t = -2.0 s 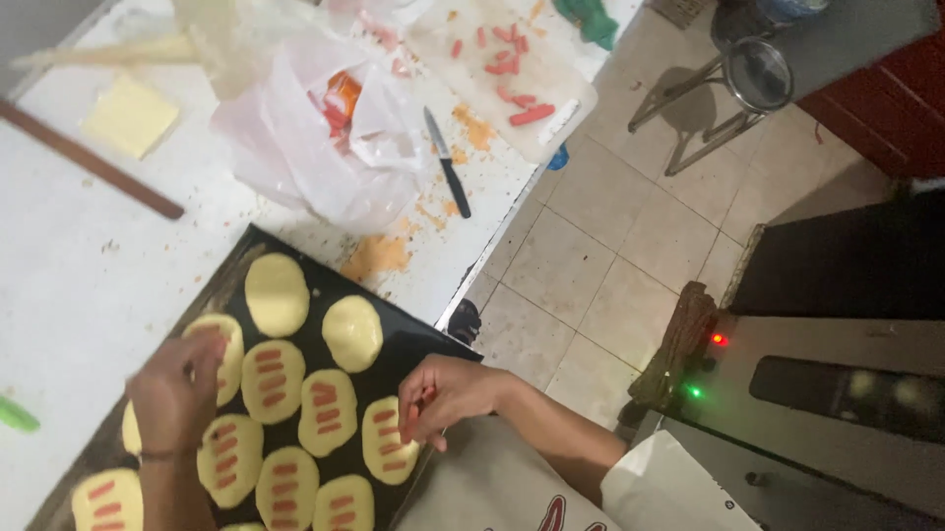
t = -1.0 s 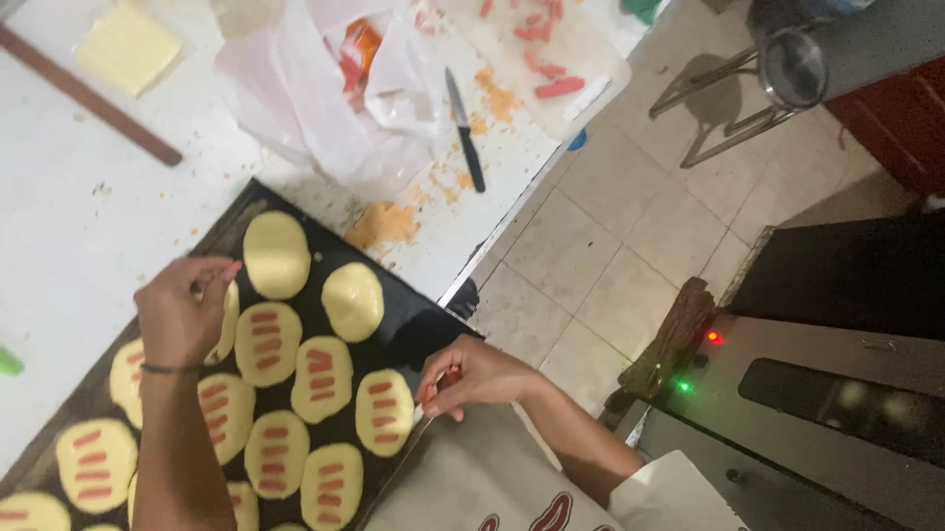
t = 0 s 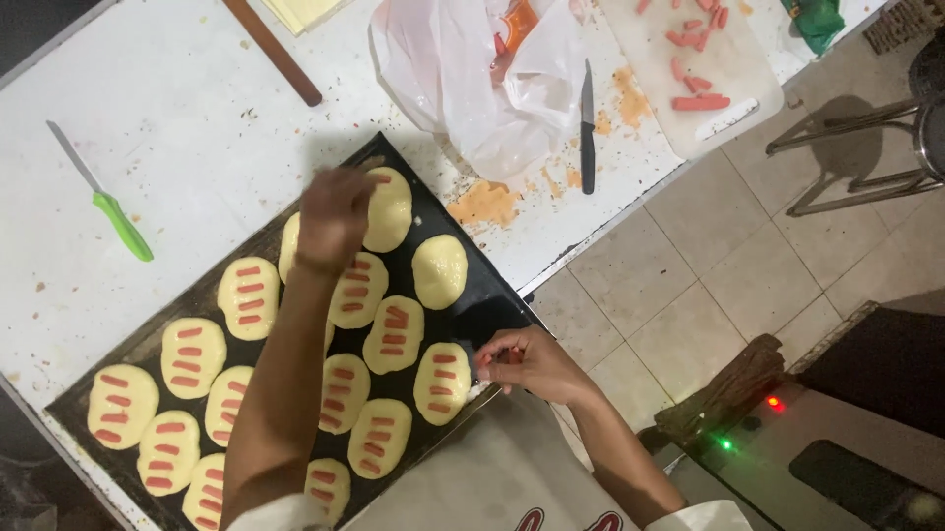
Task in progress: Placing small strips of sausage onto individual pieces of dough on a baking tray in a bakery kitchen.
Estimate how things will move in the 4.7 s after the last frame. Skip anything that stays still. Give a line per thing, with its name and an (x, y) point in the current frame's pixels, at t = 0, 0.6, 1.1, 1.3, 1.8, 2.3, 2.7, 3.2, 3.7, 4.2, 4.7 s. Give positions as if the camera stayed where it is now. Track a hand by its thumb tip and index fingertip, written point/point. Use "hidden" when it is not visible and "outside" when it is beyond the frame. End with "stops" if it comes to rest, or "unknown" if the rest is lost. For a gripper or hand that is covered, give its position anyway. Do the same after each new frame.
handful of sausage strips: (499, 357) (487, 348) (475, 349) (483, 338) (479, 366) (476, 360) (479, 362) (482, 364) hidden hidden hidden
left hand: (381, 180)/(383, 183) (383, 217)/(383, 213) (381, 193)/(377, 195) (460, 346)/(469, 316) (375, 216)/(378, 221) (421, 277)/(412, 275) (385, 270)/(402, 269) (373, 226)/(374, 233) (468, 332)/(472, 316) (444, 243)/(433, 252) (468, 339)/(457, 328)
right hand: (475, 380)/(475, 364) (478, 333)/(462, 302) (481, 372)/(455, 345) (460, 352)/(456, 337) (464, 358)/(450, 321) (455, 344)/(442, 306) (445, 337)/(436, 299) (468, 352)/(444, 306) (467, 331)/(467, 285) (491, 334)/(483, 313) (483, 329)/(487, 313)

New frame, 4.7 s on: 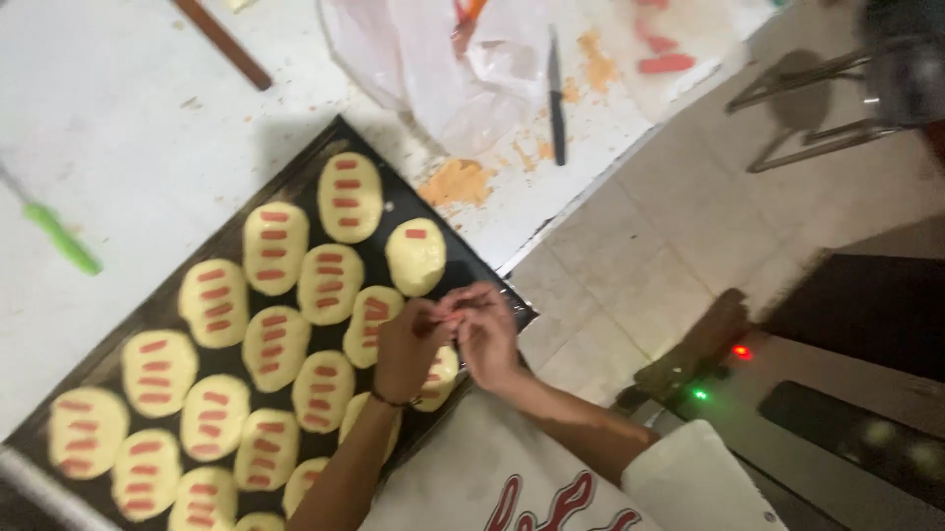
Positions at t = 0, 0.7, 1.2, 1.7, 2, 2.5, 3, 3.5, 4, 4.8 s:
pink sausage strip: (447, 316) (415, 249) stops
pink sausage strip: hidden hidden hidden hidden hidden (544, 228) (398, 269) (416, 263) stops
pink sausage strip: hidden hidden hidden hidden hidden hidden hidden (479, 310) (411, 271) (415, 269)
left hand: (451, 322)/(439, 312) (406, 246)/(407, 252) (476, 287)/(473, 279) (569, 254)/(566, 246) (576, 247)/(581, 246) (558, 228)/(542, 214) (397, 263)/(393, 263) (410, 261)/(409, 265) (367, 345)/(367, 345) (414, 203)/(402, 228)
right hand: (466, 310)/(468, 293) (554, 295)/(555, 288) (694, 84)/(691, 97) outside outside (560, 231)/(538, 201) (503, 280)/(500, 257) (473, 335)/(472, 319) (399, 298)/(393, 289) outside

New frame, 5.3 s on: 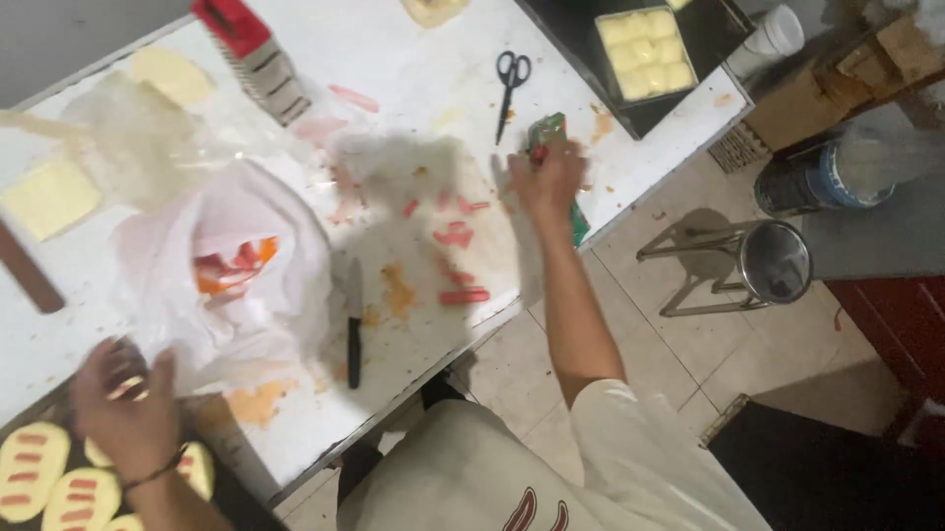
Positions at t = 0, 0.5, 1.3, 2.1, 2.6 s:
green sauce pouch: (555, 165) (571, 137) (192, 276) (487, 251) (571, 144)
left hand: (163, 354)/(114, 344) (396, 243)/(394, 214) (68, 307)/(105, 313) outside/(270, 524) (148, 343)/(163, 327)
right hand: (516, 158)/(545, 136) (575, 123)/(581, 100) (257, 416)/(225, 279) (467, 291)/(470, 258) (559, 177)/(574, 147)

